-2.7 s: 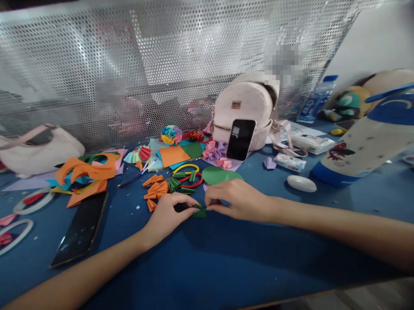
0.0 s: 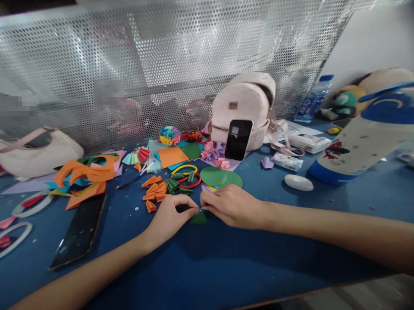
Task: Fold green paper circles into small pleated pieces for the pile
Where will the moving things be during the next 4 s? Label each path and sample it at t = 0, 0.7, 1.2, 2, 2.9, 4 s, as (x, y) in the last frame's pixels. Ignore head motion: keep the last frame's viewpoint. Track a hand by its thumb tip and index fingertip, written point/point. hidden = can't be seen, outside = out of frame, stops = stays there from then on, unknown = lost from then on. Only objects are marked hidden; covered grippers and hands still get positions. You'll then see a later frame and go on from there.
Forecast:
right hand: (207, 205)/(206, 207) (205, 206)/(204, 207) (205, 207)/(205, 210) (206, 210)/(204, 216) stops

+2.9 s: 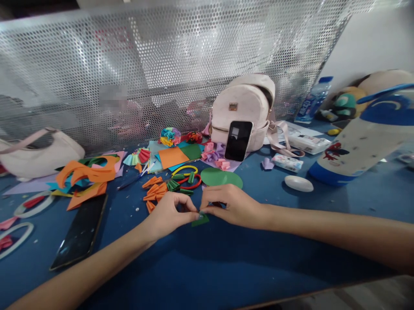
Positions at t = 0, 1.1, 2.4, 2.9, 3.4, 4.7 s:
folded green paper piece: (201, 220) (201, 215) (200, 216) (200, 203) (199, 204) (191, 198)
left hand: (202, 217)/(196, 219) (198, 215)/(195, 218) (194, 211)/(197, 214) (195, 205)/(195, 214) (193, 204)/(194, 209) (191, 200)/(191, 200)
right hand: (203, 208)/(207, 215) (206, 210)/(204, 214) (208, 206)/(206, 209) (209, 203)/(207, 209) (208, 198)/(206, 205) (210, 195)/(199, 200)

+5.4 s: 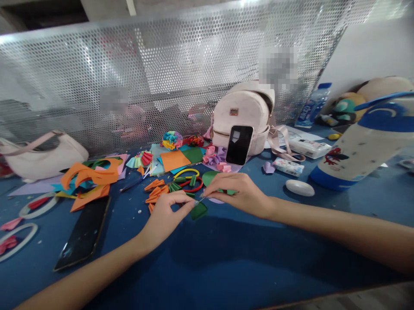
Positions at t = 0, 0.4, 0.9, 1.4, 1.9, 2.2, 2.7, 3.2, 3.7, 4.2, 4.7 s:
folded green paper piece: (199, 210) (198, 207) (201, 214) (202, 215) (204, 218) (203, 221) (204, 222) (204, 225) (205, 225) (206, 222) (206, 221)
thin metal pin tool: (202, 200) hidden hidden hidden hidden hidden hidden (202, 208) (204, 212) hidden hidden
left hand: (195, 200)/(198, 210) (194, 205)/(192, 203) (193, 209)/(197, 209) (193, 210)/(196, 213) (194, 211)/(197, 215) (197, 212)/(196, 213) (198, 210)/(201, 218) (202, 214)/(198, 220) (203, 222)/(194, 223) (201, 219)/(198, 219) (199, 214)/(197, 220)
right hand: (207, 195)/(203, 197) (207, 198)/(203, 202) (207, 199)/(203, 202) (208, 202)/(205, 207) (209, 204)/(205, 209) (210, 204)/(207, 211) (209, 203)/(206, 208) (205, 204)/(204, 208) (201, 215)/(202, 216) (205, 210)/(206, 216) (204, 209)/(205, 213)

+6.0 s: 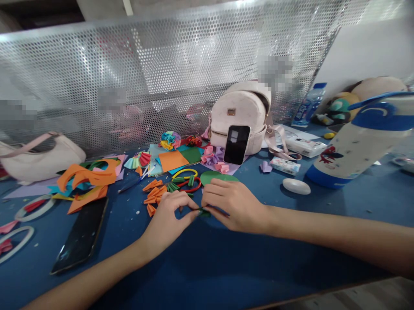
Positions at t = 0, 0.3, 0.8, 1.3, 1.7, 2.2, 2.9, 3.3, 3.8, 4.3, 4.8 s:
folded green paper piece: (204, 213) (201, 212) (201, 206) (199, 204) (201, 210) (200, 210) (196, 214) (196, 199) (196, 197) (196, 198) (201, 202)
thin metal pin tool: hidden hidden hidden hidden hidden hidden hidden (220, 201) (222, 219) (213, 235) (213, 235)
left hand: (196, 209)/(196, 215) (192, 207)/(193, 215) (196, 207)/(196, 210) (192, 203)/(194, 211) (192, 208)/(195, 212) (193, 206)/(193, 215) (201, 216)/(197, 213) (188, 203)/(193, 202) (189, 201)/(189, 199) (188, 202)/(188, 202) (195, 204)/(197, 207)
right hand: (204, 205)/(207, 209) (202, 207)/(205, 209) (205, 203)/(208, 208) (207, 203)/(207, 207) (207, 204)/(208, 210) (211, 208)/(207, 211) (202, 208)/(209, 211) (213, 171)/(225, 182) (203, 192)/(204, 193) (202, 197)/(201, 188) (206, 200)/(199, 199)

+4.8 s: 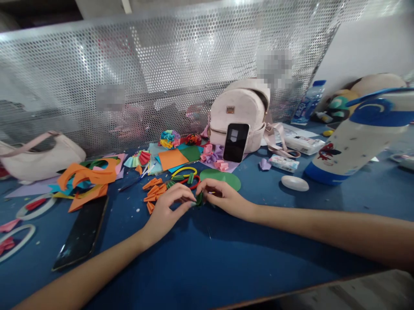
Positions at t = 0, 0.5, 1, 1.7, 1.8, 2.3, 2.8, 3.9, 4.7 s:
folded green paper piece: (199, 199) (200, 211) (200, 212) (197, 214) (198, 214) (196, 202) (195, 203) (195, 207) (193, 209)
left hand: (193, 201)/(195, 203) (195, 207)/(194, 200) (195, 209)/(200, 209) (188, 212)/(199, 214) (188, 212)/(199, 213) (193, 205)/(192, 204) (194, 205)/(188, 206) (194, 203)/(190, 210) (190, 199)/(193, 203)
right hand: (204, 197)/(198, 196) (205, 199)/(197, 203) (206, 196)/(200, 199) (207, 196)/(200, 200) (208, 196)/(200, 199) (202, 199)/(199, 196) (201, 200)/(205, 202) (200, 204)/(204, 207) (196, 207)/(203, 209)

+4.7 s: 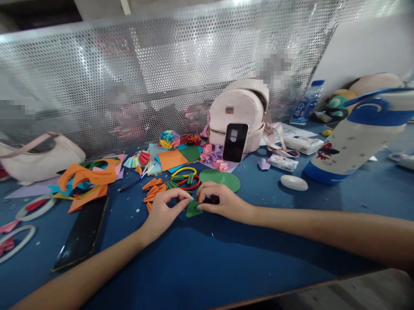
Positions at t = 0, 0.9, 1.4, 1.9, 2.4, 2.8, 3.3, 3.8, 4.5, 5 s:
folded green paper piece: (193, 209) (196, 200) (197, 200) (188, 199) (190, 201) (194, 205) (196, 211) (195, 211) (195, 212) (196, 214)
thin metal pin tool: (211, 231) (211, 231) (211, 231) (211, 231) (207, 233) hidden hidden hidden hidden (204, 198)
left hand: (190, 199)/(192, 203) (191, 201)/(191, 201) (191, 201)/(193, 200) (183, 194)/(186, 193) (185, 195)/(187, 196) (189, 200)/(192, 199) (193, 204)/(195, 204) (192, 202)/(195, 201) (195, 204)/(195, 206) (193, 201)/(195, 209)
right hand: (195, 207)/(202, 209) (200, 197)/(207, 202) (200, 197)/(206, 201) (206, 208)/(203, 206) (205, 223)/(210, 220) (205, 200)/(203, 203) (201, 199)/(200, 201) (204, 197)/(200, 203) (204, 200)/(201, 205) (201, 197)/(200, 201)

